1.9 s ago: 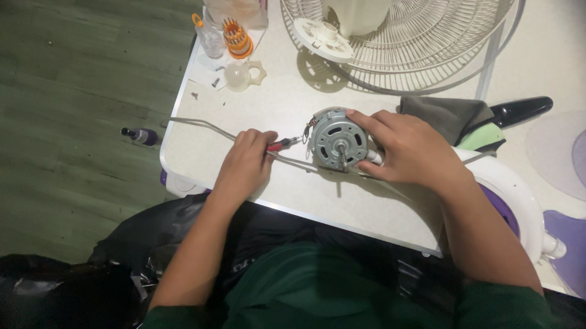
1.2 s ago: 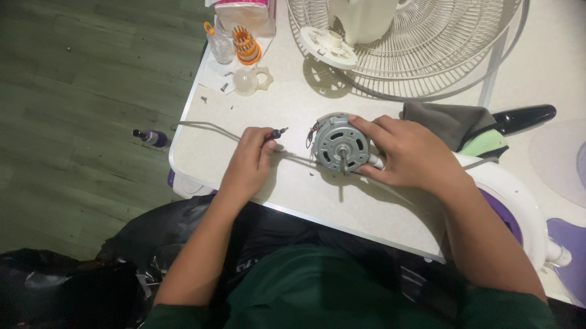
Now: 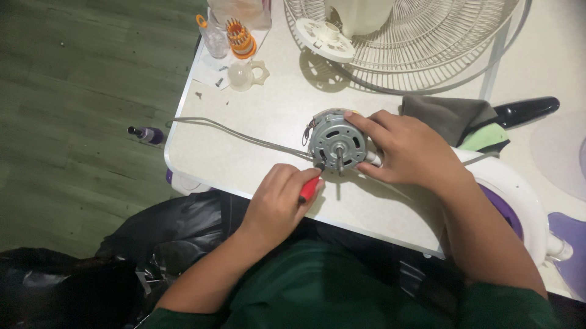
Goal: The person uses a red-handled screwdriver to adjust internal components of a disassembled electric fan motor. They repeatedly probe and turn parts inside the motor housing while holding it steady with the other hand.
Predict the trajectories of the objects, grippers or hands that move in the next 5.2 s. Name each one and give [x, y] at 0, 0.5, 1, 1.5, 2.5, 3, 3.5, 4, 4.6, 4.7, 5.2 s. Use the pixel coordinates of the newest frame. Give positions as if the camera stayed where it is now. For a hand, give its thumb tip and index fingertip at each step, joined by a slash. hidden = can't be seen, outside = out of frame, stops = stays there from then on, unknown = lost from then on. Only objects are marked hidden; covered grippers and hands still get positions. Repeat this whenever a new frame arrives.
red-handled screwdriver: [310, 187] [311, 196] [304, 174] [287, 159] [306, 158] [297, 166] [303, 174] [305, 147] [300, 147] [305, 148] [306, 135]
left hand: [319, 190]/[314, 171] [308, 202]/[317, 188] [314, 182]/[310, 165] [300, 163]/[296, 157] [322, 160]/[317, 146] [313, 167]/[306, 155] [316, 176]/[311, 166] [319, 155]/[312, 148] [314, 153]/[309, 146] [317, 154]/[312, 147] [320, 143]/[313, 144]

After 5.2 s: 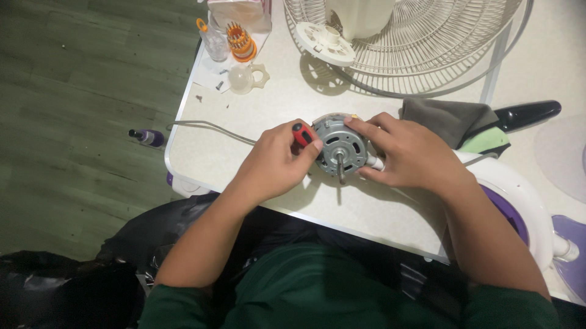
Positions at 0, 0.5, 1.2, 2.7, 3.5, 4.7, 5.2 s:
red-handled screwdriver: [305, 136] [295, 137] [294, 136] [310, 182] [311, 184] [275, 166] [267, 112]
metal fan motor with attached white stand: [340, 148] [339, 149] [339, 149] [338, 147] [338, 148] [321, 160] [323, 156]
left hand: [319, 145]/[312, 145] [310, 143]/[305, 143] [307, 141]/[303, 144] [322, 185]/[317, 174] [323, 188]/[319, 177] [280, 168]/[280, 160] [268, 117]/[263, 108]
right hand: [362, 172]/[345, 120] [362, 173]/[345, 121] [363, 172]/[345, 121] [361, 171]/[344, 119] [361, 171]/[343, 120] [345, 190]/[320, 157] [339, 188]/[325, 153]

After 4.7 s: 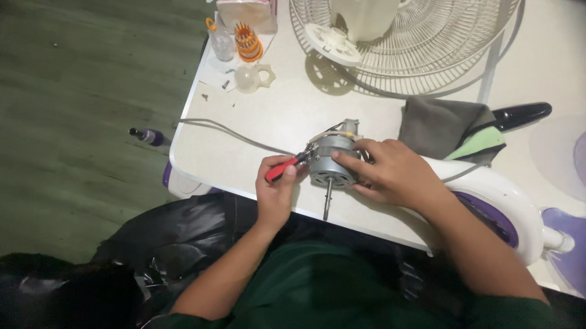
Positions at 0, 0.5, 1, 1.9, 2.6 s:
red-handled screwdriver: [286, 166] [276, 114] [276, 109] [266, 111] [266, 111]
metal fan motor with attached white stand: [334, 159] [335, 155] [335, 155] [335, 160] [329, 180]
left hand: [292, 168]/[291, 160] [278, 118]/[272, 110] [283, 121]/[272, 110] [332, 173]/[311, 150] [313, 217]/[295, 167]
right hand: [357, 188]/[334, 156] [351, 186]/[339, 152] [350, 187]/[337, 148] [387, 198]/[382, 152] [398, 183]/[389, 166]

